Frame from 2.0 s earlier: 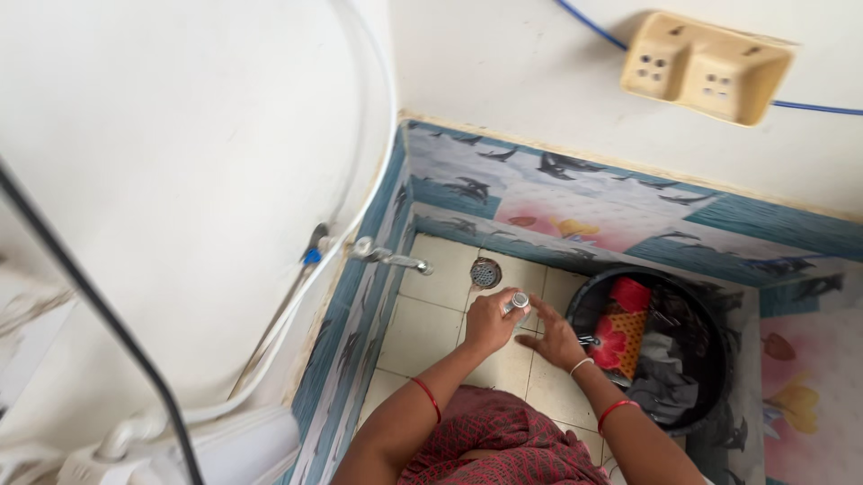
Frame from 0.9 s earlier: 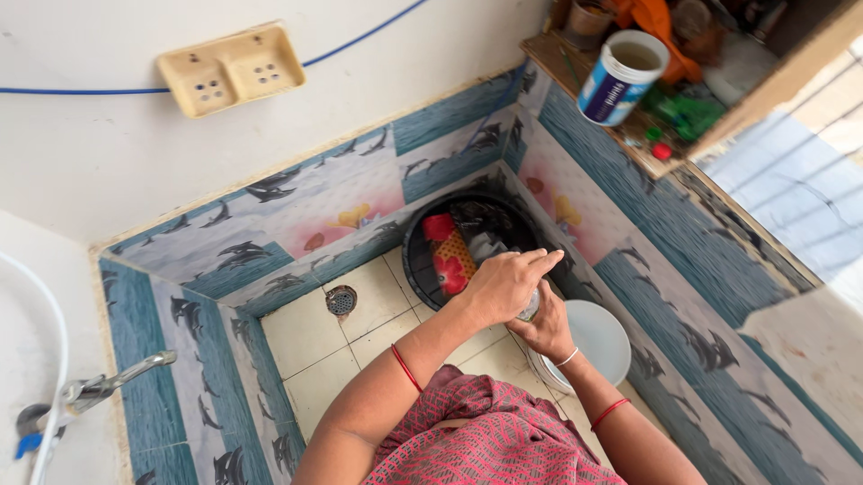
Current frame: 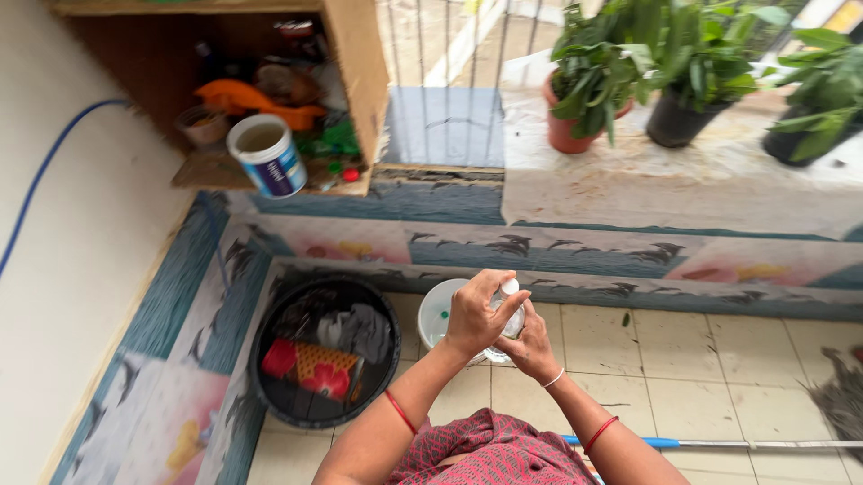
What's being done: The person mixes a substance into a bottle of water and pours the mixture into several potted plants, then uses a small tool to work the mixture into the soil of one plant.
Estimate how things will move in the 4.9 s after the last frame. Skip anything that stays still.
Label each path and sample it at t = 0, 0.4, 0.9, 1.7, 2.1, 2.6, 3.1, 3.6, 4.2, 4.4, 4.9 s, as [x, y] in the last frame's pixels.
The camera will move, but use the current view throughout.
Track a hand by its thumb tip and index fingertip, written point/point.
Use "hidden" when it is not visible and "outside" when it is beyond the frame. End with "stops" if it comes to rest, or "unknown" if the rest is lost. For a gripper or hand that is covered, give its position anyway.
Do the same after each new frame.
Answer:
clear plastic bottle with white cap and green label: [504, 318] [536, 332] [545, 351] [658, 323] [694, 310] [710, 260] [721, 215] [779, 230] outside outside outside
left hand: [526, 294]/[509, 278] [552, 311]/[549, 291] [565, 333]/[564, 318] [697, 315]/[677, 288] [734, 301]/[726, 276] [761, 237]/[740, 224] [767, 186]/[758, 185] [844, 211]/[824, 229] outside outside outside
right hand: [487, 334]/[503, 298] [513, 345]/[538, 320] [521, 359]/[548, 340] [624, 331]/[652, 314] [660, 318]/[689, 308] [671, 267]/[702, 252] [684, 228]/[715, 224] [738, 235]/[766, 225] [845, 237]/outside [838, 238]/outside outside

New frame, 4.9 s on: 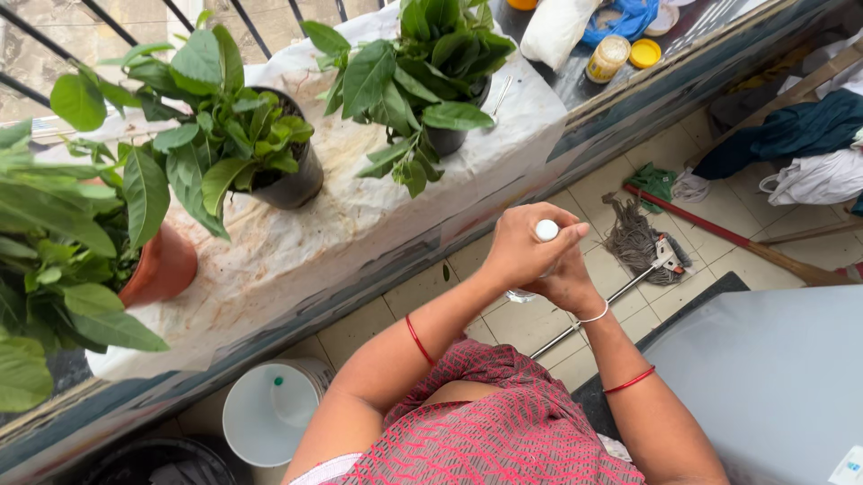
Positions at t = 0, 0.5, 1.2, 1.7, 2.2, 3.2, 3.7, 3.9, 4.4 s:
clear plastic bottle with white cap and green label: [534, 263] [539, 173] [585, 128] [605, 119] [591, 121] [590, 75] [570, 48] [561, 42] [547, 52]
left hand: [587, 243]/[579, 241] [575, 123]/[563, 145] [631, 93]/[619, 96] [650, 67]/[622, 96] [648, 63]/[617, 93] [629, 53]/[601, 28] [569, 77]/[549, 54] [566, 75]/[542, 49] [563, 85]/[525, 78]
right hand: [511, 280]/[523, 231] [529, 169]/[557, 156] [571, 161]/[566, 109] [572, 153]/[571, 118] [580, 161]/[563, 140] [568, 102]/[566, 76] [552, 65]/[563, 24] [544, 61]/[564, 10] [546, 82]/[565, 19]

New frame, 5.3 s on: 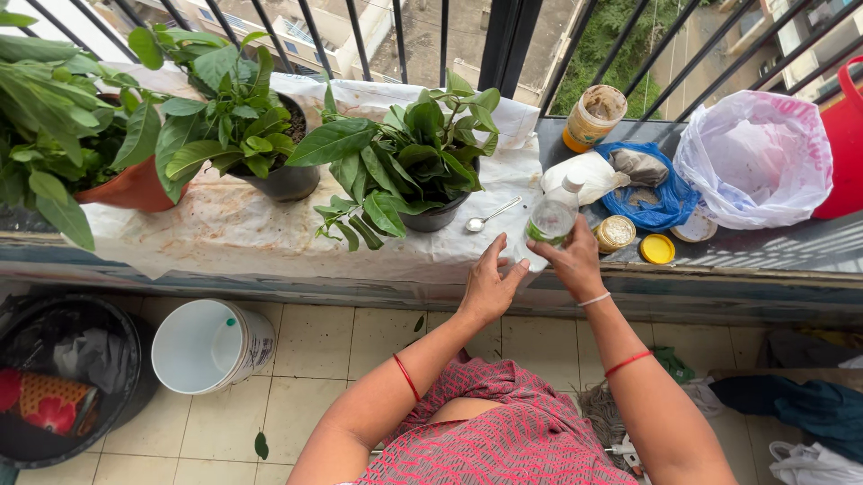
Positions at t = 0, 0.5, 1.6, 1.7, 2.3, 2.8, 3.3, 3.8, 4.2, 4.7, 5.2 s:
clear plastic bottle with white cap and green label: [550, 221] [510, 308] [428, 351] [425, 353] [439, 339] [477, 318] [492, 314] [464, 313] [453, 317] [486, 309] [507, 296]
left hand: [525, 263]/[500, 233] [503, 295]/[507, 282] [411, 317]/[435, 311] [407, 319]/[429, 317] [416, 307]/[436, 302] [459, 282]/[470, 277] [479, 279]/[490, 273] [443, 278]/[457, 269] [428, 282]/[445, 272] [470, 269]/[484, 262] [498, 256]/[510, 255]
right hand: [529, 243]/[553, 218] [517, 299]/[492, 299] [435, 328]/[414, 334] [435, 335]/[413, 334] [454, 313]/[430, 320] [491, 287]/[461, 292] [508, 284]/[477, 288] [473, 285]/[448, 295] [457, 290]/[436, 304] [498, 278]/[469, 284] [524, 266]/[492, 272]

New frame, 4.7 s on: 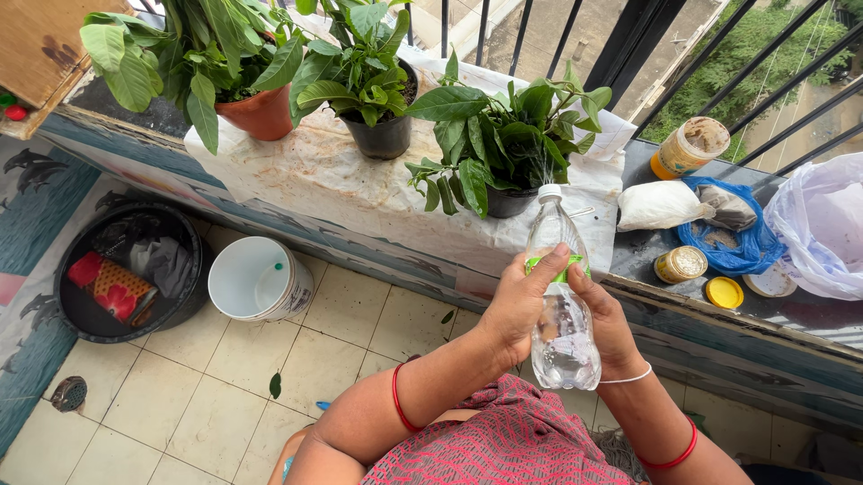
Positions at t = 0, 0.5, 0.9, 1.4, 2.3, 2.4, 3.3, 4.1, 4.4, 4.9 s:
clear plastic bottle with white cap and green label: [560, 294] [582, 289] [585, 274] [591, 286] [552, 284] [547, 283] [503, 290] [466, 311] [467, 313] [502, 312]
left hand: [558, 249]/[568, 250] [588, 244]/[594, 252] [588, 231]/[588, 231] [598, 239]/[597, 245] [548, 240]/[556, 241] [544, 240]/[551, 240] [487, 248]/[501, 246] [445, 270]/[462, 270] [446, 272]/[462, 274] [488, 270]/[502, 274]
right hand: [578, 269]/[545, 270] [605, 265]/[570, 265] [610, 250]/[569, 246] [615, 260]/[582, 254] [570, 259]/[535, 266] [565, 259]/[533, 261] [512, 265]/[488, 281] [468, 283]/[449, 300] [468, 286]/[450, 303] [508, 287]/[486, 299]

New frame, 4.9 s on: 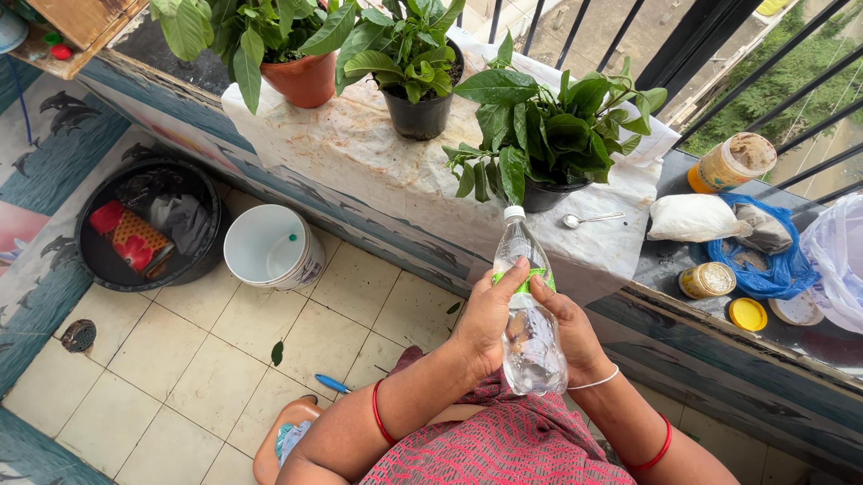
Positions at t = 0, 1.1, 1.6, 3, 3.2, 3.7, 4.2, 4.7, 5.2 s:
clear plastic bottle with white cap and green label: [527, 304] [509, 304] [496, 301] [545, 296] [549, 297] [569, 303] [621, 310] [614, 303] [534, 293]
left hand: [519, 260]/[531, 266] [497, 260]/[514, 266] [482, 256]/[499, 262] [547, 264]/[548, 259] [549, 263]/[555, 258] [575, 266]/[576, 265] [641, 270]/[636, 267] [635, 263]/[633, 261] [536, 257]/[539, 250]
right hand: [537, 279]/[512, 289] [516, 277]/[493, 289] [503, 275]/[480, 285] [560, 273]/[527, 268] [567, 270]/[531, 271] [594, 282]/[562, 276] [654, 289]/[611, 280] [644, 281]/[596, 272] [555, 267]/[516, 267]

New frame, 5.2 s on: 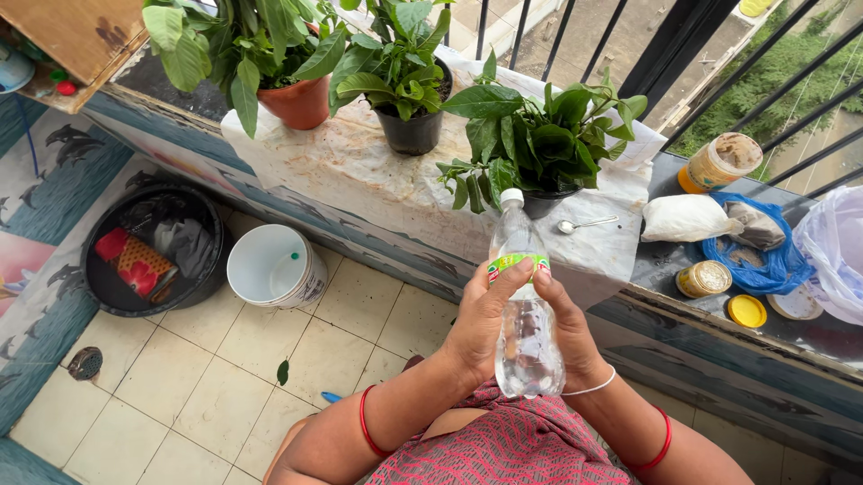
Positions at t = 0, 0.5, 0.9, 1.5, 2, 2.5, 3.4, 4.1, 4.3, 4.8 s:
clear plastic bottle with white cap and green label: [523, 299] [498, 315] [515, 315] [550, 315] [564, 311] [504, 287] [376, 248] [422, 211] [439, 205] [419, 188]
left hand: [522, 264]/[527, 258] [491, 278]/[503, 277] [512, 279]/[522, 277] [559, 274]/[568, 279] [574, 274]/[580, 277] [498, 252]/[509, 250] [356, 214]/[380, 210] [410, 172]/[425, 170] [431, 167]/[446, 167] [403, 153]/[417, 149]
right hand: [542, 273]/[506, 275] [512, 288]/[477, 293] [532, 288]/[497, 291] [576, 290]/[537, 282] [588, 286]/[550, 280] [519, 260]/[484, 265] [384, 221]/[363, 234] [436, 179]/[413, 181] [456, 178]/[427, 183] [430, 157]/[401, 177]

